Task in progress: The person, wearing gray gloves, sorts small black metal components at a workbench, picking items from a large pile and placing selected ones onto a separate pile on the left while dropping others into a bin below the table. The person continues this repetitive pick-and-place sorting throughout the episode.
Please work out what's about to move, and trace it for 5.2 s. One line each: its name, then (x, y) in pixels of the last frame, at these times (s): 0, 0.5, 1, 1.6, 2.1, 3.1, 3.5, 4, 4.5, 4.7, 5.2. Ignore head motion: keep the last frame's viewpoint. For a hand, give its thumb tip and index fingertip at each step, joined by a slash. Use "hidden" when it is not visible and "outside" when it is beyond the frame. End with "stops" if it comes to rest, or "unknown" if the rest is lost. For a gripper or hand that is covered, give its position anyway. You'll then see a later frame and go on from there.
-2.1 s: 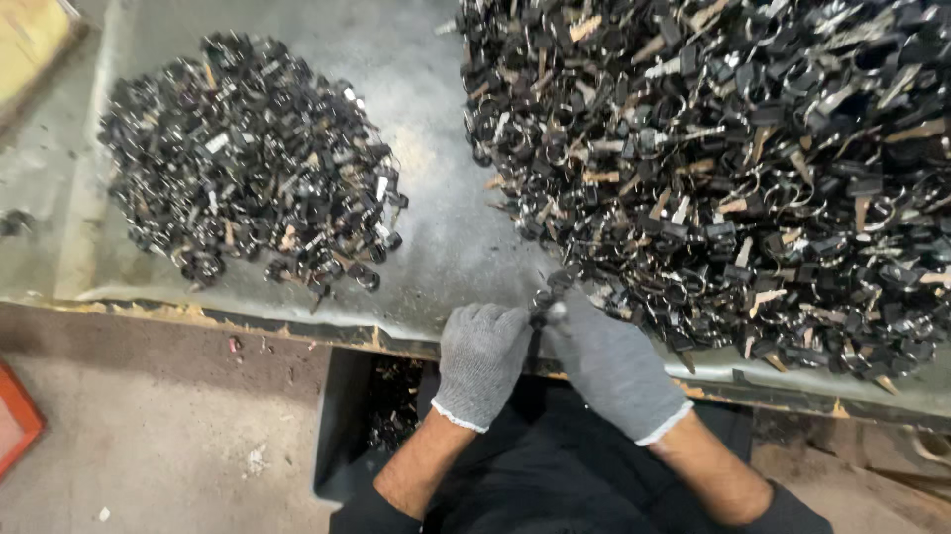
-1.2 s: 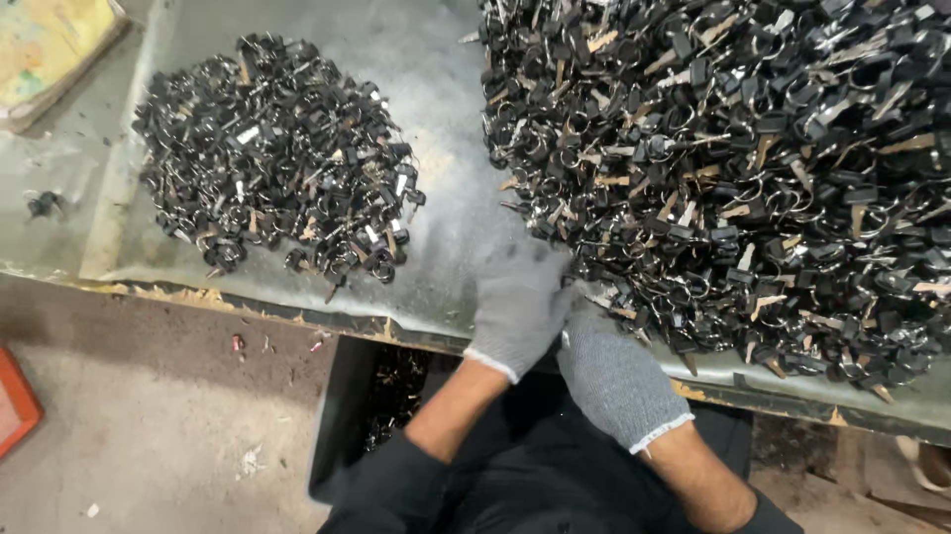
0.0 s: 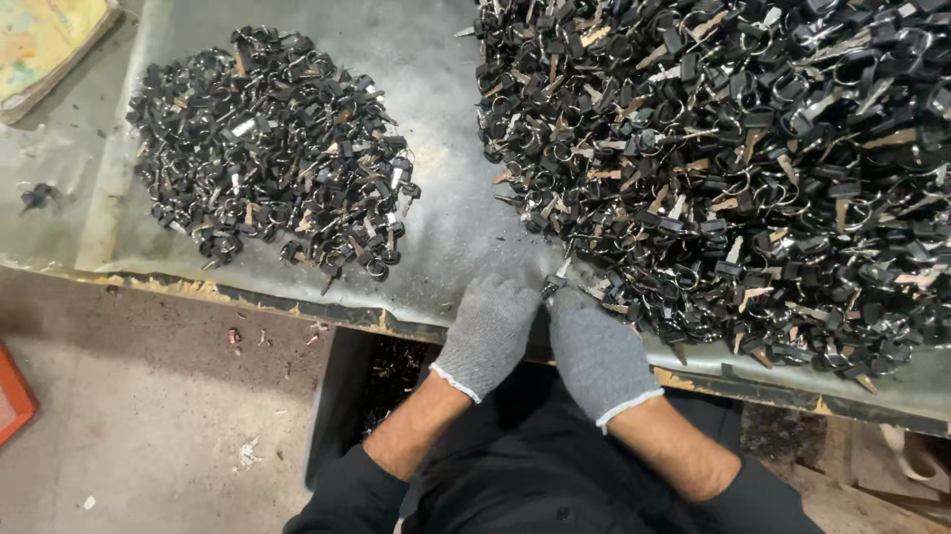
small metal hand tool: (544, 318) (537, 334) (549, 293) (551, 297) (552, 301) (538, 299) (559, 308) (555, 297) (544, 302) (550, 298) (551, 329)
black-headed keys on ring: (553, 285) (548, 302) (539, 284) (545, 280) (545, 278) (541, 278) (541, 298) (542, 289) (405, 240) (397, 244) (397, 244)
left hand: (527, 309)/(531, 298) (555, 295)/(585, 264) (525, 300)/(527, 288) (527, 301)/(532, 291) (527, 303)/(528, 302) (517, 300)/(530, 280) (525, 307)/(516, 302) (525, 317)/(514, 321) (508, 256)/(499, 234) (546, 249)/(533, 223) (538, 277)/(518, 276)
right hand: (562, 317)/(562, 304) (541, 354)/(553, 327) (543, 313)/(566, 299) (567, 311)/(578, 304) (558, 315)/(572, 291) (545, 317)/(553, 282) (561, 331)/(580, 302) (542, 317)/(551, 269) (547, 320)/(563, 268) (548, 316)/(562, 268) (546, 345)/(550, 287)

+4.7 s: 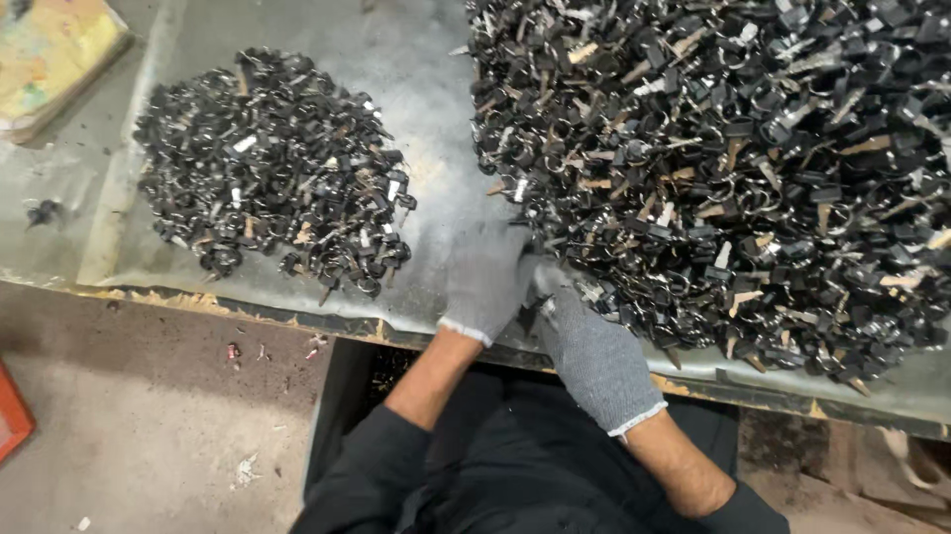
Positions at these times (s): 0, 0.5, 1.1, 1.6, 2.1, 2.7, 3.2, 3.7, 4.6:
small metal hand tool: (547, 307) (547, 337) (535, 356) (527, 368) (545, 314) hidden hidden hidden (556, 314)
black-headed keys on ring: hidden (536, 281) (531, 310) (542, 319) (539, 291) (542, 290) (545, 297) (536, 292) (545, 300)
left hand: (541, 259)/(528, 233) (534, 287)/(514, 286) (555, 310)/(548, 301) (543, 322)/(545, 313) (521, 321)/(521, 309) stops
right hand: (545, 325)/(558, 278) (543, 353)/(546, 295) (558, 363)/(565, 348) (533, 377)/(550, 373) (540, 339)/(546, 292) (563, 319)/(572, 315) (552, 327)/(562, 312) (556, 322)/(567, 286) (546, 325)/(555, 294)

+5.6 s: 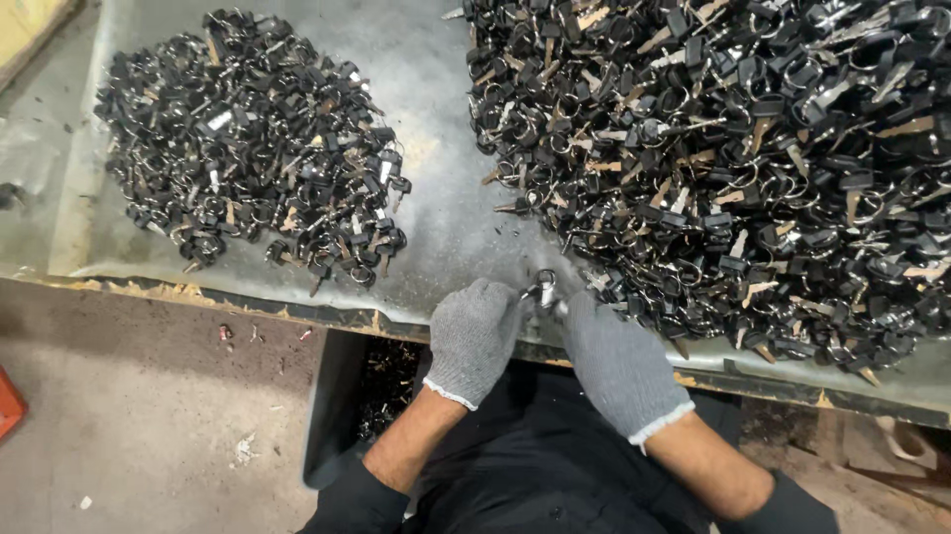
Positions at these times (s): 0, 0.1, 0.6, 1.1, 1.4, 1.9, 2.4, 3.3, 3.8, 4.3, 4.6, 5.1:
black-headed keys on ring: (542, 286) (539, 284) (539, 285) (542, 289) (546, 277) (551, 269) (544, 272) (544, 272) (545, 298) (540, 288) hidden hidden
left hand: (521, 306)/(512, 303) (518, 309)/(512, 307) (525, 319)/(518, 322) (527, 316)/(515, 320) (505, 299)/(498, 285) (537, 285)/(533, 264) (519, 303)/(521, 289) (516, 309)/(535, 282) (522, 308)/(518, 299) (525, 312)/(513, 314) (501, 238)/(503, 210) (527, 300)/(529, 273)
right hand: (566, 332)/(585, 323) (564, 335)/(563, 316) (564, 308)/(572, 284) (561, 314)/(576, 303) (567, 320)/(580, 280) (564, 326)/(573, 264) (546, 310)/(562, 274) (550, 313)/(567, 290) (552, 333)/(567, 284) (552, 310)/(574, 288) (548, 310)/(568, 261) (562, 333)/(571, 275)

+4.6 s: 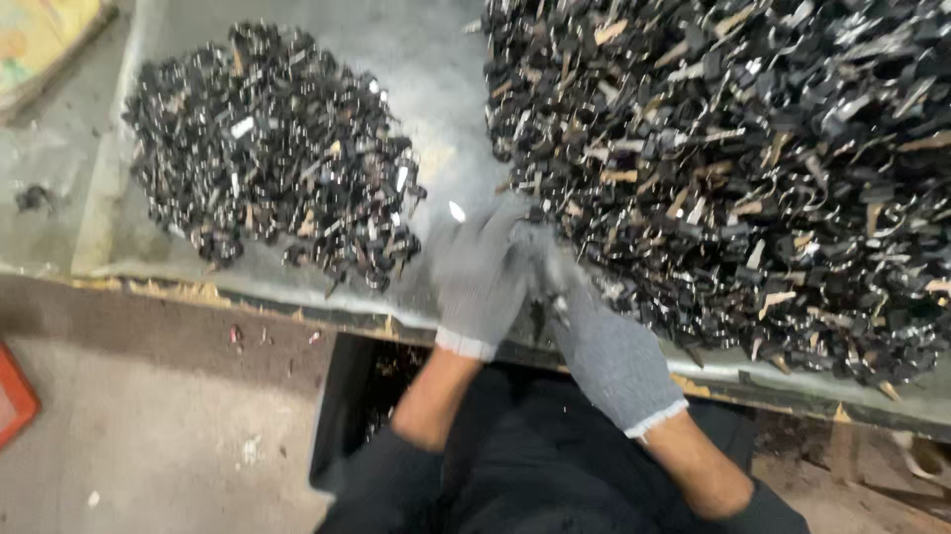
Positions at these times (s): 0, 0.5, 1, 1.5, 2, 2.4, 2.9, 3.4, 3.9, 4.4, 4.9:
small metal hand tool: (560, 306) (570, 319) (561, 312) (553, 305) (551, 311) (556, 325) (539, 350) (558, 303) stops
black-headed keys on ring: hidden (549, 289) (550, 280) (550, 280) (561, 286) (542, 301) (552, 313) (552, 291) (557, 282) (555, 286) (548, 288)
left hand: (514, 246)/(517, 218) (538, 308)/(541, 281) (533, 304)/(538, 278) (536, 308)/(541, 279) (528, 311)/(544, 287) (535, 328)/(533, 324) (529, 298)/(555, 276) (539, 307)/(532, 301) (533, 302)/(532, 303) (536, 306)/(535, 300) (541, 311)/(539, 301)
right hand: (559, 319)/(580, 269) (573, 342)/(582, 284) (568, 317)/(570, 282) (563, 308)/(582, 293) (546, 329)/(561, 315) (560, 338)/(563, 273) (545, 372)/(563, 350) (556, 333)/(572, 311) (577, 313)/(587, 310) (564, 322)/(574, 307) (564, 329)/(576, 302)

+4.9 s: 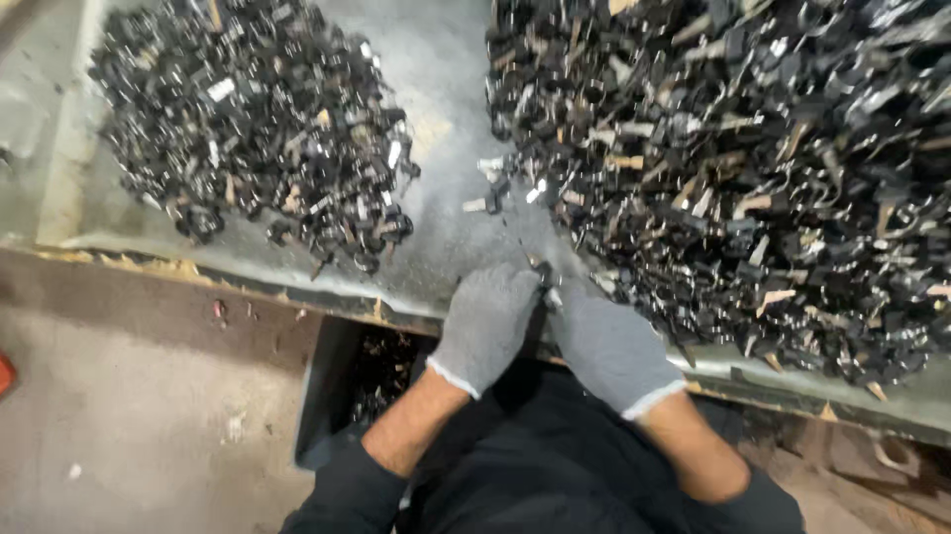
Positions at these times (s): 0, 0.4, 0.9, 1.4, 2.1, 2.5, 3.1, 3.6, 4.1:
black-headed keys on ring: (542, 274) (536, 264) (551, 288) (545, 287) (551, 284) (554, 277) (543, 296) (542, 296) (419, 215)
left hand: (534, 298)/(533, 288) (525, 304)/(542, 276) (531, 313)/(521, 310) (532, 313)/(520, 314) (531, 306)/(522, 311) (532, 305)/(523, 304) (529, 312)/(523, 314) (534, 318)/(524, 320) (507, 249)/(502, 232)
right hand: (557, 317)/(570, 290) (551, 317)/(565, 282) (569, 326)/(570, 317) (557, 321)/(569, 267) (555, 315)/(567, 270) (562, 316)/(578, 276) (568, 325)/(570, 268) (563, 322)/(580, 267) (561, 325)/(578, 270)

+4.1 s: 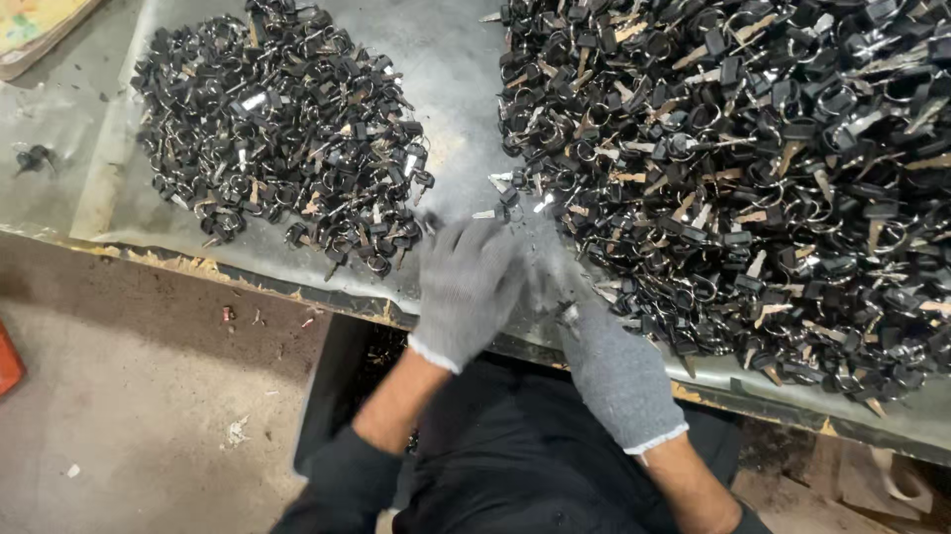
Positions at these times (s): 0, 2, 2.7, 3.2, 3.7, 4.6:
small metal hand tool: (569, 314) (582, 370) (588, 347) (565, 328) (565, 323) (576, 312)
left hand: (514, 259)/(509, 242) outside (541, 325)/(554, 303) (536, 321)/(537, 306) stops
right hand: (565, 336)/(582, 283) (569, 384)/(591, 365) (582, 371)/(588, 343) (554, 344)/(564, 314) (565, 348)/(579, 329) (565, 324)/(576, 286)

